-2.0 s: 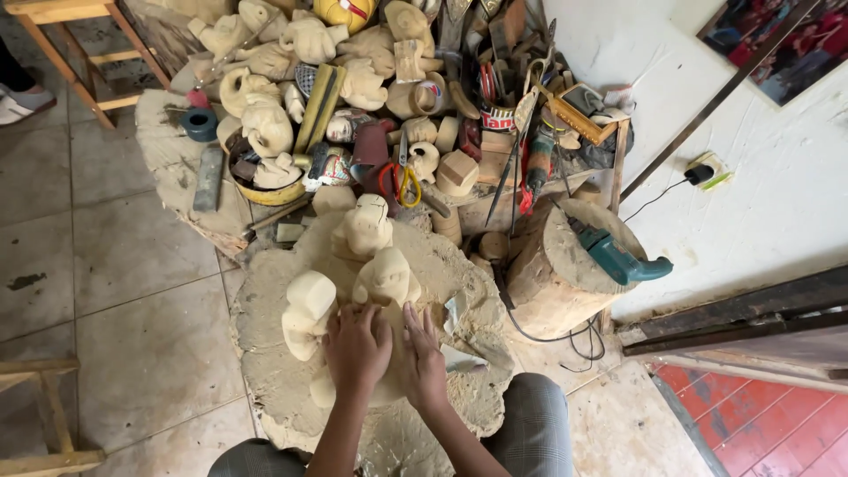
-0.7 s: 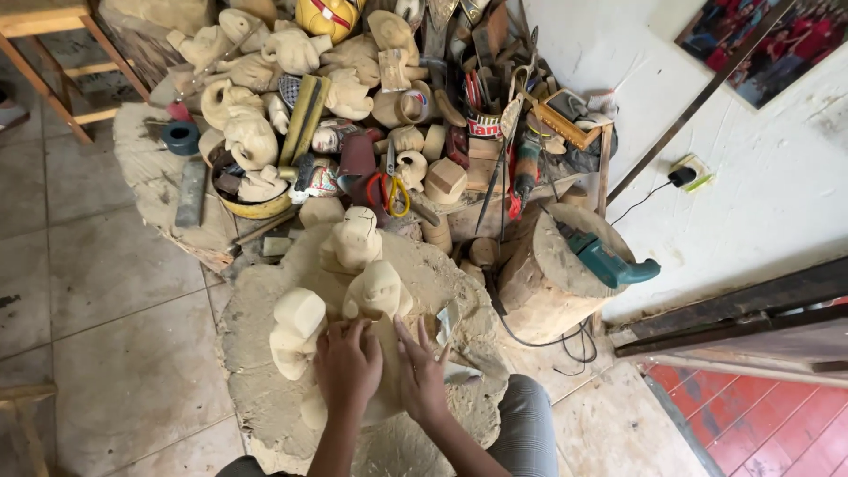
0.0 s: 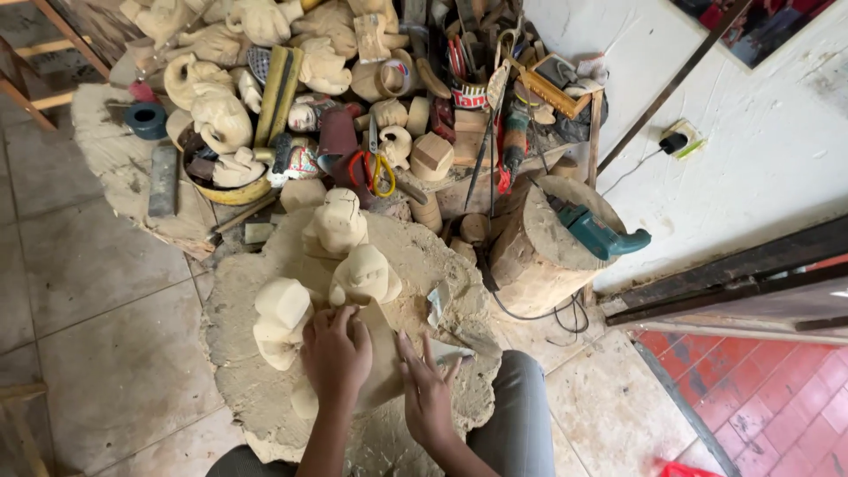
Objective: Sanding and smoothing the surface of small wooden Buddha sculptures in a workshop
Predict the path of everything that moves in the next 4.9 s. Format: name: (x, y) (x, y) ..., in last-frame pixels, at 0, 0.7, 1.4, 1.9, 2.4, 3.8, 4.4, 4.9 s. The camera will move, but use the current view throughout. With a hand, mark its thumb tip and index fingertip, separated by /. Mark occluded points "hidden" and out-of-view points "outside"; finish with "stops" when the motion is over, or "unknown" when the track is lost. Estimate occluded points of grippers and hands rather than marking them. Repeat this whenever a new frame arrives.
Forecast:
left hand: (356, 323)/(352, 307) (357, 324)/(353, 307) (357, 323)/(352, 308) (357, 323)/(355, 312) (358, 322)/(354, 313) (424, 396)/(427, 383) (360, 326)/(369, 290) (326, 381)/(315, 353)
right hand: (404, 366)/(399, 336) (388, 338)/(383, 308) (403, 365)/(395, 333) (396, 348)/(391, 316) (399, 343)/(392, 317) (447, 310)/(436, 291) (416, 344)/(409, 320) (402, 333)/(389, 315)

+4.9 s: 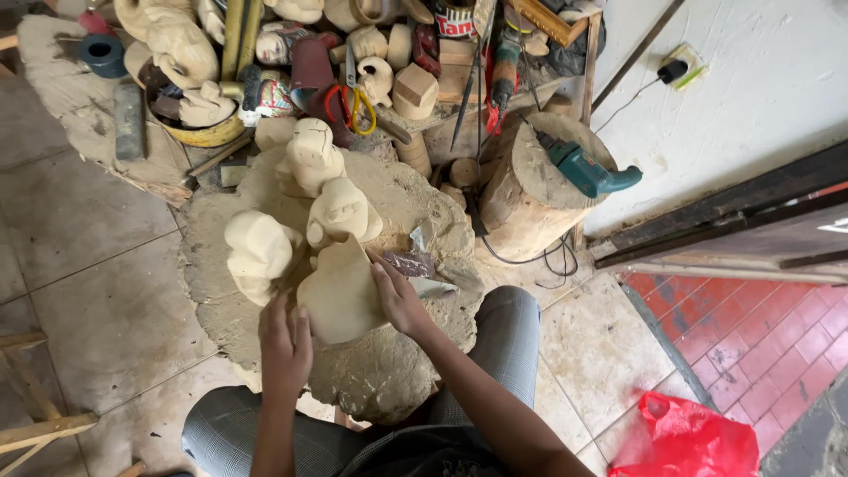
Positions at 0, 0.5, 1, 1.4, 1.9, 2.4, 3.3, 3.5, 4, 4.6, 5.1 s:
smooth seated wooden Buddha sculpture: (342, 294) (348, 305) (357, 307) (355, 305) (338, 303) (332, 303) (346, 300) (346, 300) (333, 288) (331, 291) (336, 271)
left hand: (302, 311)/(291, 287) (293, 325)/(295, 316) (318, 330)/(322, 322) (358, 320)/(362, 316) (371, 277)/(374, 272) (364, 278)/(362, 264) (269, 256)/(251, 234) (257, 240)/(220, 208) (372, 242)/(364, 260) (371, 242)/(364, 264) (375, 228)/(371, 243)
right hand: (377, 264)/(366, 249) (386, 261)/(368, 243) (398, 259)/(385, 247) (395, 270)/(382, 265) (376, 268)/(367, 263) (372, 263)/(362, 255) (378, 271)/(393, 240) (376, 272)/(385, 258) (381, 264)/(385, 262) (383, 264)/(385, 272) (390, 256)/(389, 258)

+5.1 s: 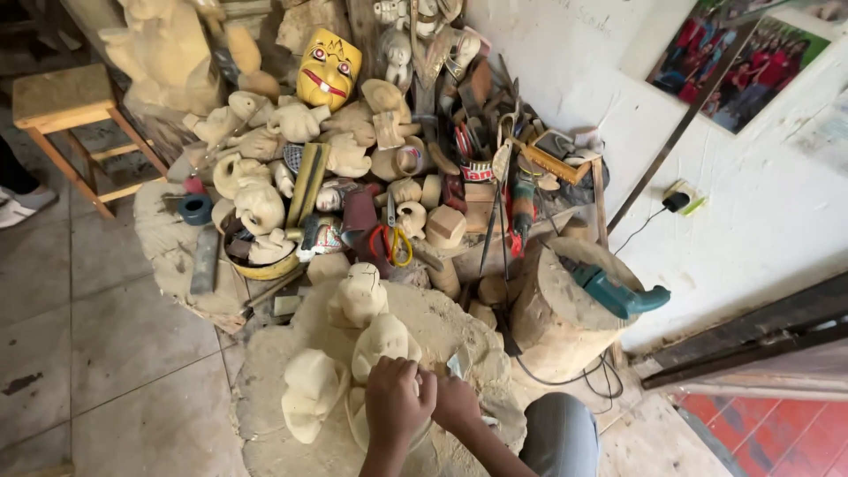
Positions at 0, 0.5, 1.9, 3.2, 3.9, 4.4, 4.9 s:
left hand: (421, 369)/(417, 383) (420, 369)/(417, 382) (419, 373)/(413, 393) (419, 378)/(417, 388) (417, 376)/(415, 393) (413, 382)/(411, 400) (413, 391)/(420, 388)

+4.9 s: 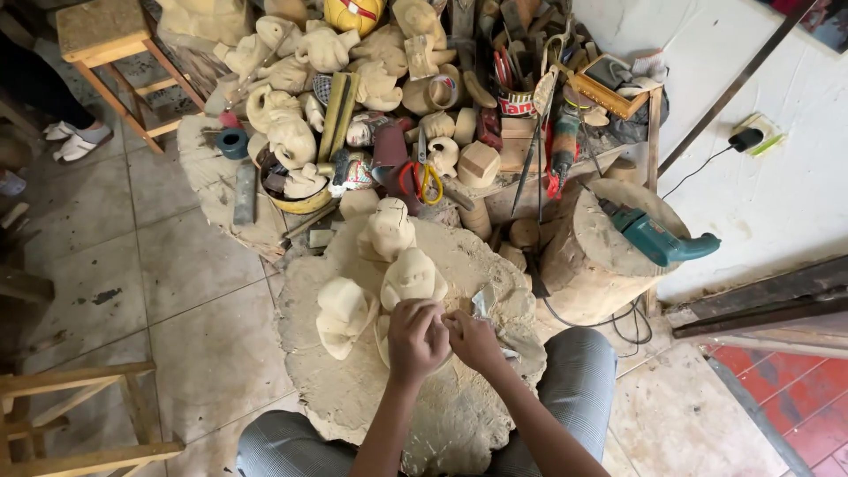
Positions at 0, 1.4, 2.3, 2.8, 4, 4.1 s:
smooth seated wooden Buddha sculpture: (408, 339) (421, 335) (414, 337) (413, 334) (425, 335) (418, 332)
left hand: (435, 316)/(442, 314) (440, 343)/(404, 306) (429, 355)/(399, 327) (424, 360)/(400, 328) (433, 363)/(397, 325) (431, 358)/(396, 325)
right hand: (447, 330)/(445, 322) (452, 311)/(457, 317) (411, 322)/(412, 303) (417, 331)/(418, 298) (412, 355)/(436, 305) (409, 357)/(434, 302)

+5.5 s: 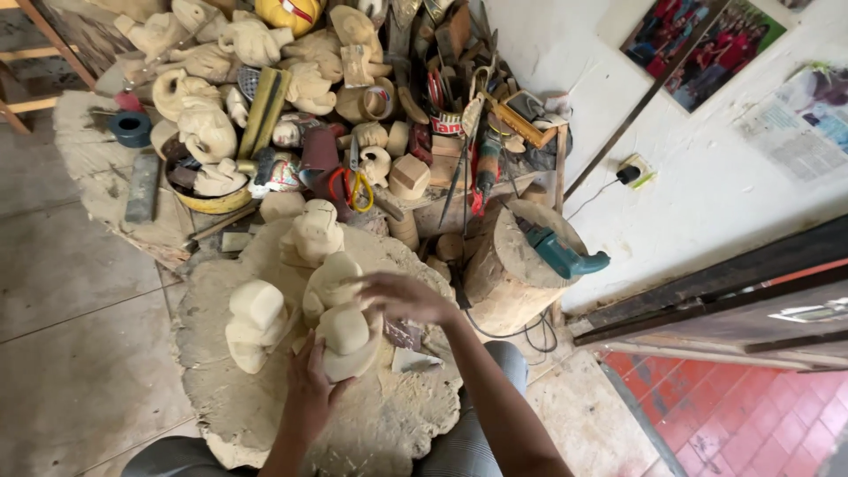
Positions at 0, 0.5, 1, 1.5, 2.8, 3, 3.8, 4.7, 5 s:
smooth seated wooden Buddha sculpture: (347, 339) (341, 340) (349, 351) (354, 333) (367, 272) stops
round-bellied wooden Buddha sculpture: (333, 284) (326, 292) (354, 296) (400, 271) (378, 330) (368, 340) (348, 349) (357, 358) (347, 368)
dark brown sandpaper piece: (403, 333) (403, 333) (403, 333) (403, 333) (403, 333) (403, 333) (397, 328) (419, 335) (382, 330)
left hand: (358, 380)/(322, 341) (349, 376)/(322, 343) (376, 391)/(332, 343) (380, 340)/(342, 298) (374, 326)/(370, 293) (371, 341)/(356, 310) (335, 332)/(327, 340) (362, 337)/(330, 310) (346, 316)/(331, 321)
right hand: (370, 308)/(352, 281) (327, 290)/(322, 265) (370, 302)/(373, 279) (450, 267)/(452, 256) (396, 298)/(400, 276) (368, 303)/(374, 283) (402, 368)/(402, 346) (437, 315)/(431, 314) (383, 327)/(377, 323)

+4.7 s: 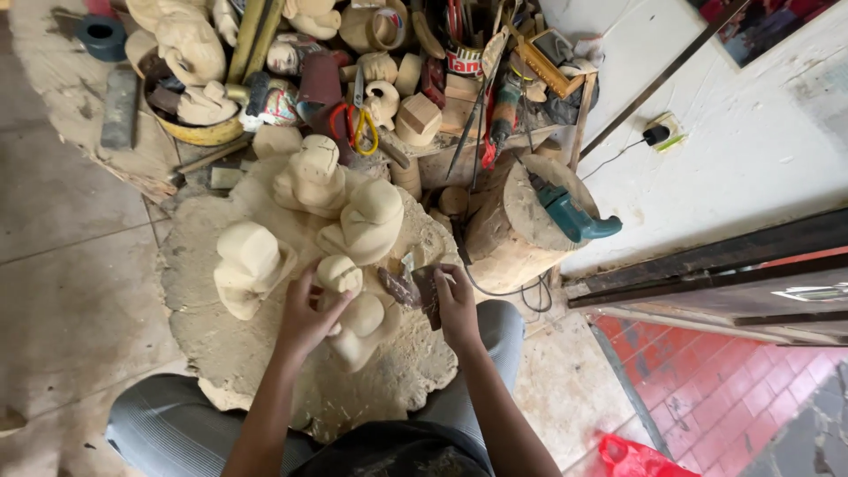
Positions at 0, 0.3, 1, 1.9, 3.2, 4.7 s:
round-bellied wooden Buddha sculpture: (352, 310) (342, 321) (354, 297) (359, 282) (357, 279) (366, 290)
dark brown sandpaper piece: (427, 293) (385, 287) (372, 286) (368, 303) (371, 304) (372, 315)
left hand: (359, 288)/(325, 257) (342, 265)/(325, 269) (313, 254)/(330, 260) (321, 250)/(346, 258) (337, 252)/(355, 259) (333, 263)/(353, 269)
right hand: (441, 270)/(434, 268) (382, 279)/(376, 275) (368, 279)/(360, 269) (362, 291)/(358, 277) (374, 296)/(364, 262) (379, 311)/(363, 284)

